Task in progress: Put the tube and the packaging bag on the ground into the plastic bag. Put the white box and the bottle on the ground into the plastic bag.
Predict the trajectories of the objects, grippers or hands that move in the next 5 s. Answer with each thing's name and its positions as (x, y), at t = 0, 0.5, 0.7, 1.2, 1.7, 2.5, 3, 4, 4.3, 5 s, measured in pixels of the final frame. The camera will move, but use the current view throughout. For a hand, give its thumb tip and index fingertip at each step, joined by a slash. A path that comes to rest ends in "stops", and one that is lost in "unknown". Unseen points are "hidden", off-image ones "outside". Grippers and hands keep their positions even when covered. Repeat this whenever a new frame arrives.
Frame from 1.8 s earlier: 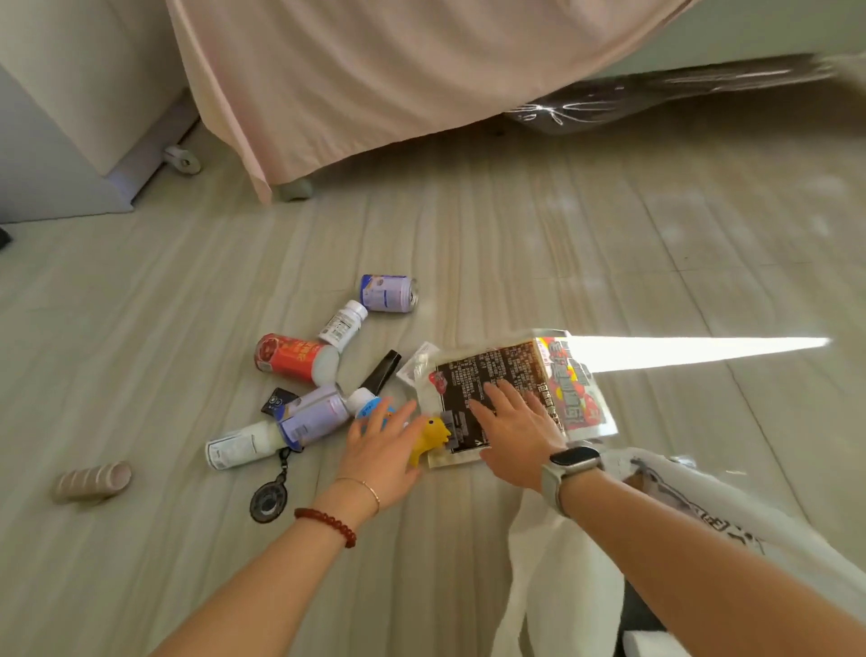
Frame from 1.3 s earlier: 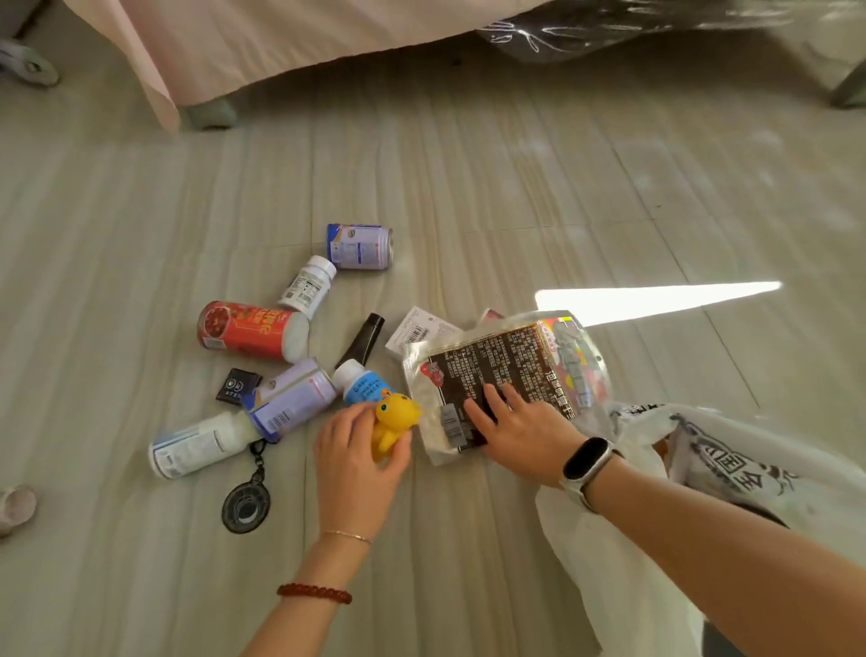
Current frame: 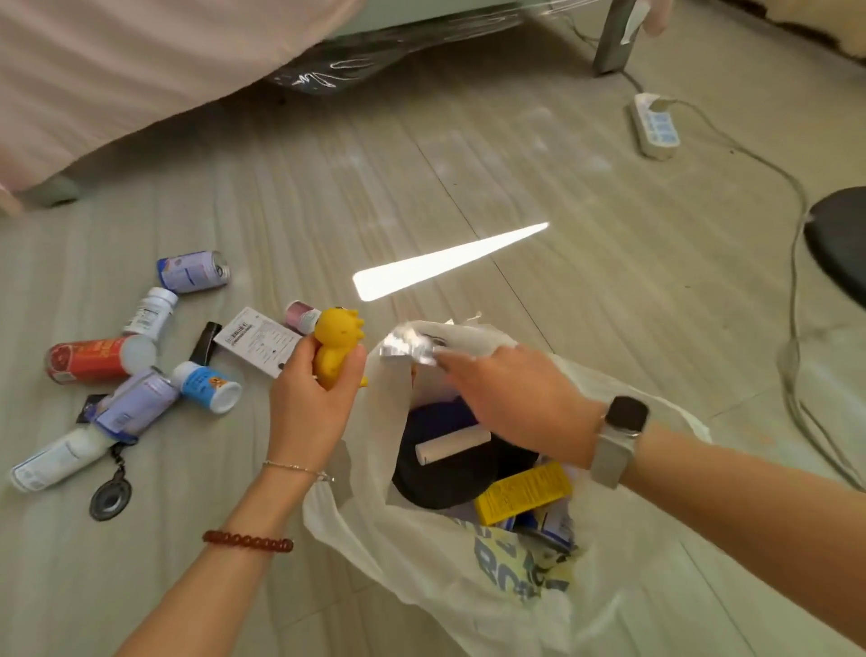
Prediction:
brown snack pouch: (433, 344) (505, 453) stops
yellow rubber toy: (337, 341) (445, 376) (488, 389) (505, 351) stops
flat white box: (260, 340) (260, 340) (260, 340) (260, 340) (260, 340) (279, 391) (259, 363) (493, 410) (484, 409) (455, 400)
small pink-label bottle: (302, 317) (302, 317) (302, 317) (302, 317) (302, 317) (314, 325) (302, 308) (447, 349) (494, 363) (494, 363)
white plastic bag: (494, 488) (493, 481) (490, 480) (488, 467) (512, 444) (512, 444) (512, 444) (488, 455) (492, 455) (475, 411)
left hand: (358, 344)/(351, 338) (460, 390)/(443, 356) (488, 390)/(472, 335) (375, 344)/(370, 346) (337, 342)/(336, 327) (295, 412)/(271, 417) (283, 386)/(249, 361) (466, 468)/(489, 417) (425, 449)/(448, 423) (147, 427)/(118, 391)
right hand: (450, 368)/(427, 335) (536, 379)/(540, 349) (545, 342)/(548, 343) (523, 353)/(517, 334) (403, 332)/(403, 317) (305, 336)/(308, 312) (289, 303)/(297, 285) (553, 342)/(548, 331) (540, 333)/(537, 330) (212, 369)/(219, 350)

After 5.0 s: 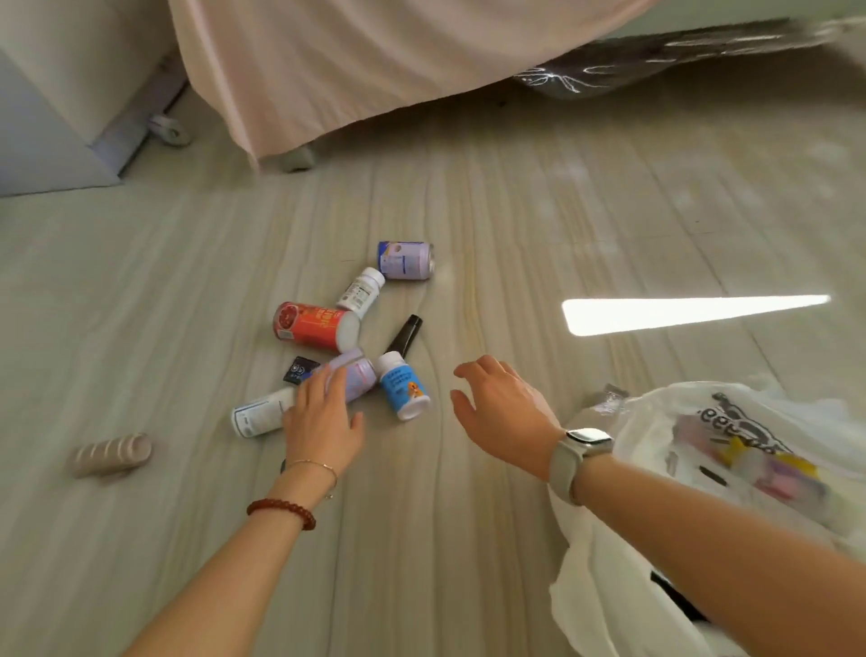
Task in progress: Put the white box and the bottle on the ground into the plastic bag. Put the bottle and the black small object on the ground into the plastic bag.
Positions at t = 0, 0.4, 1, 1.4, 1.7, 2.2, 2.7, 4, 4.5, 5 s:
purple soda can: (348, 375) (354, 377) (432, 385) (798, 488) outside outside outside hidden hidden hidden
blue-label bottle: (403, 386) (403, 380) (529, 321) (821, 544) (857, 544) outside stops
black keychain with tag: (300, 370) (300, 370) (300, 370) (300, 370) (300, 370) (300, 370) (300, 370) (300, 370) (289, 459) (342, 502)
white plastic bag: (710, 522) (710, 522) (710, 522) (710, 522) (710, 522) (692, 577) (693, 559) (712, 495) stops
left hand: (356, 413)/(338, 368) (360, 396)/(334, 357) (475, 400)/(414, 364) (865, 559)/(743, 434) outside/(865, 549) outside outside (284, 447)/(279, 408) (257, 445)/(240, 406) (281, 418)/(251, 393)
right hand: (454, 384)/(455, 362) (395, 397)/(419, 386) (539, 337)/(543, 311) outside/(852, 505) outside outside outside (408, 451)/(397, 420) (276, 459)/(311, 412) (361, 480)/(358, 464)

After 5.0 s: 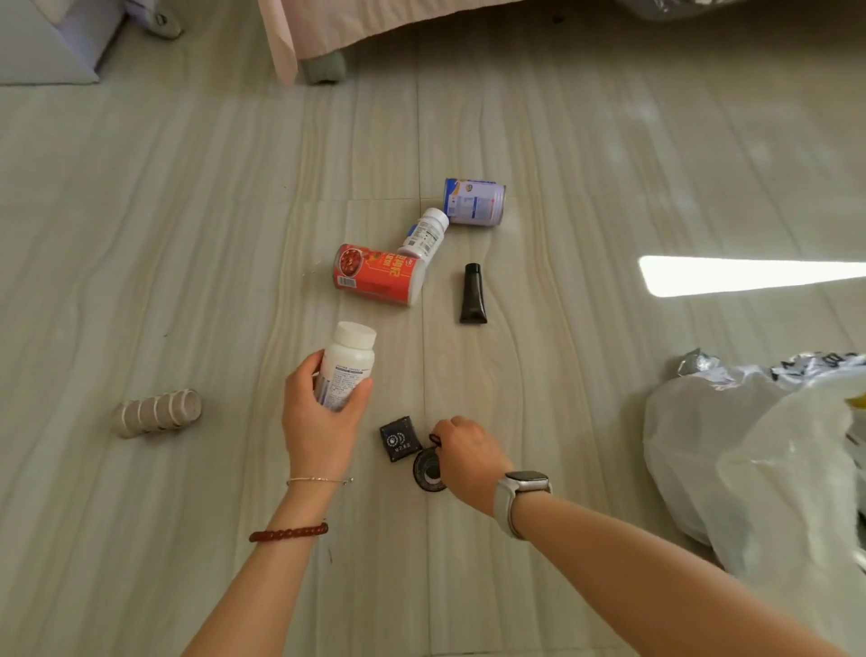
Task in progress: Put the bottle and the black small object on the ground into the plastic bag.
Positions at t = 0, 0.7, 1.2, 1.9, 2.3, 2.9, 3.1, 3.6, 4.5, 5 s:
large white bottle: (345, 366) outside outside hidden hidden hidden hidden outside stops
black keychain with tag: (429, 466) outside outside hidden hidden hidden hidden hidden outside outside
red canister with white lid: (379, 274) (379, 274) (379, 274) (379, 274) (381, 294) (404, 384) (481, 372) outside outside outside
black squeeze tube: (472, 294) (472, 294) (472, 294) (472, 294) (468, 296) (497, 312) (622, 295) outside hidden hidden
white plastic bag: (765, 481) (765, 481) (765, 481) (765, 481) (765, 481) (765, 481) (765, 481) (765, 481) (772, 513) (823, 531)
left hand: (369, 380)/(331, 352) outside outside (435, 337)/(424, 296) (406, 316)/(388, 262) (443, 394)/(392, 363) (546, 401)/(486, 352) outside outside outside
right hand: (446, 444)/(436, 426) outside outside (583, 315)/(567, 288) (468, 311)/(485, 313) (526, 325)/(530, 338) (679, 298)/(678, 307) outside outside outside

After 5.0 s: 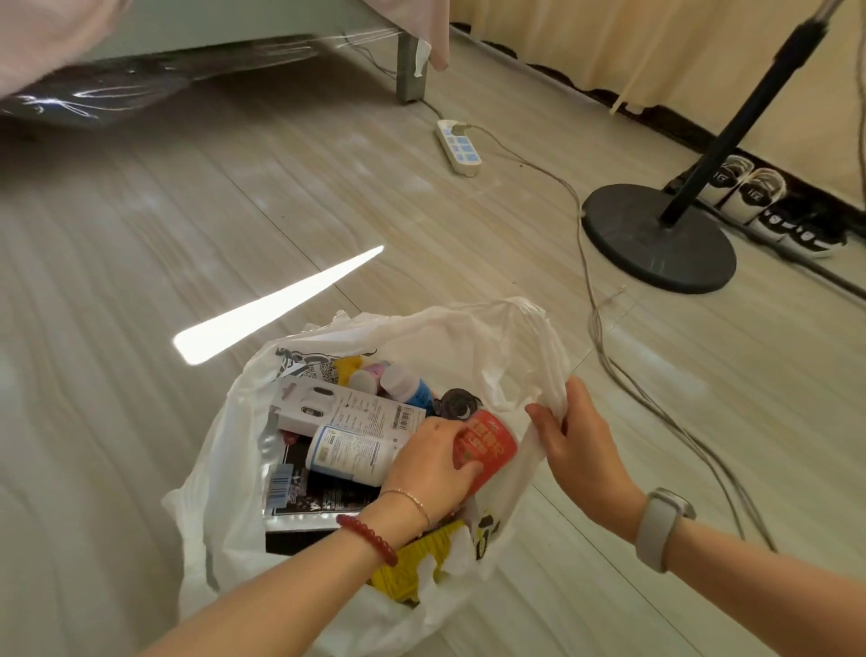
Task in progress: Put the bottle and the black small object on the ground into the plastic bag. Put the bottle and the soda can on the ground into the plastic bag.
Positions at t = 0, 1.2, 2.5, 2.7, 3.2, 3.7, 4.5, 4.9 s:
red canister with white lid: (480, 450) (483, 515) stops
small white pill bottle: outside outside outside outside outside outside outside (205, 482)
purple soda can: outside outside outside outside outside outside (36, 444) (365, 416)
left hand: (483, 454)/(469, 410) outside/(417, 625) outside/(20, 424) outside outside outside outside (207, 509)/(222, 429)
right hand: (530, 398)/(537, 402) (558, 379)/(569, 409) (84, 405)/(68, 395) outside outside outside outside/(1, 389) (328, 418)/(337, 364)

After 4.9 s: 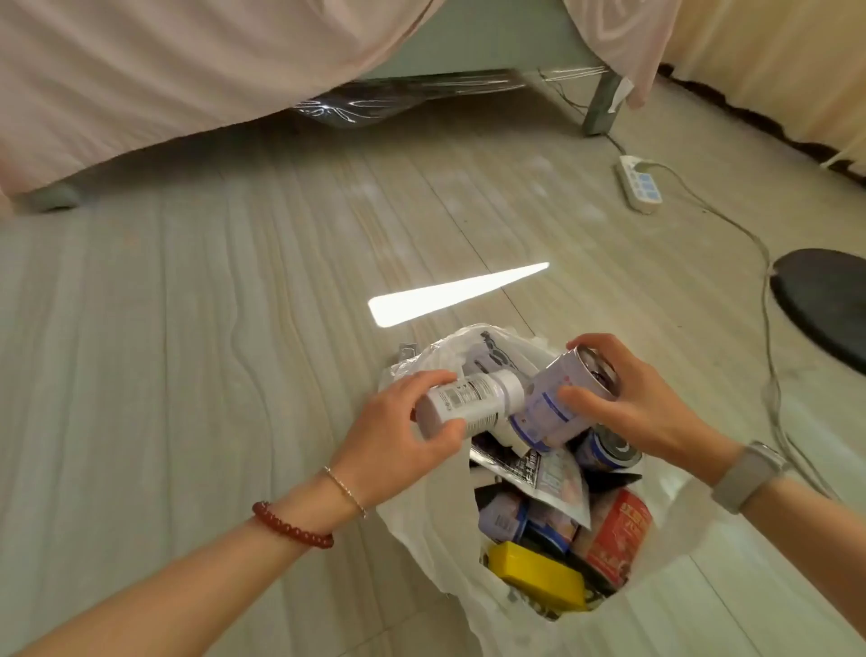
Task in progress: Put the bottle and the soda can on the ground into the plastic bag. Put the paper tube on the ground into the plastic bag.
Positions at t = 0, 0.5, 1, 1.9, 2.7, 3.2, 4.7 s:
small white pill bottle: (468, 402) (554, 550) (557, 567) (516, 560) (500, 562) (491, 563) (491, 563)
purple soda can: (564, 398) (620, 523) (613, 510) (599, 486) stops
cardboard paper tube: outside outside outside outside outside outside (495, 412)
white plastic bag: (534, 488) (534, 488) (534, 488) (535, 484) (538, 491) (512, 453) (512, 453)
left hand: (467, 423)/(466, 370) (540, 550)/(536, 521) (451, 468)/(401, 397) (443, 473)/(424, 484) (422, 470)/(402, 488) (293, 446)/(287, 421) (402, 418)/(392, 374)
right hand: (551, 387)/(561, 345) (616, 525)/(599, 476) (554, 511)/(528, 453) (501, 546)/(491, 502) (500, 539)/(467, 525) (322, 434)/(297, 410) (500, 419)/(495, 400)

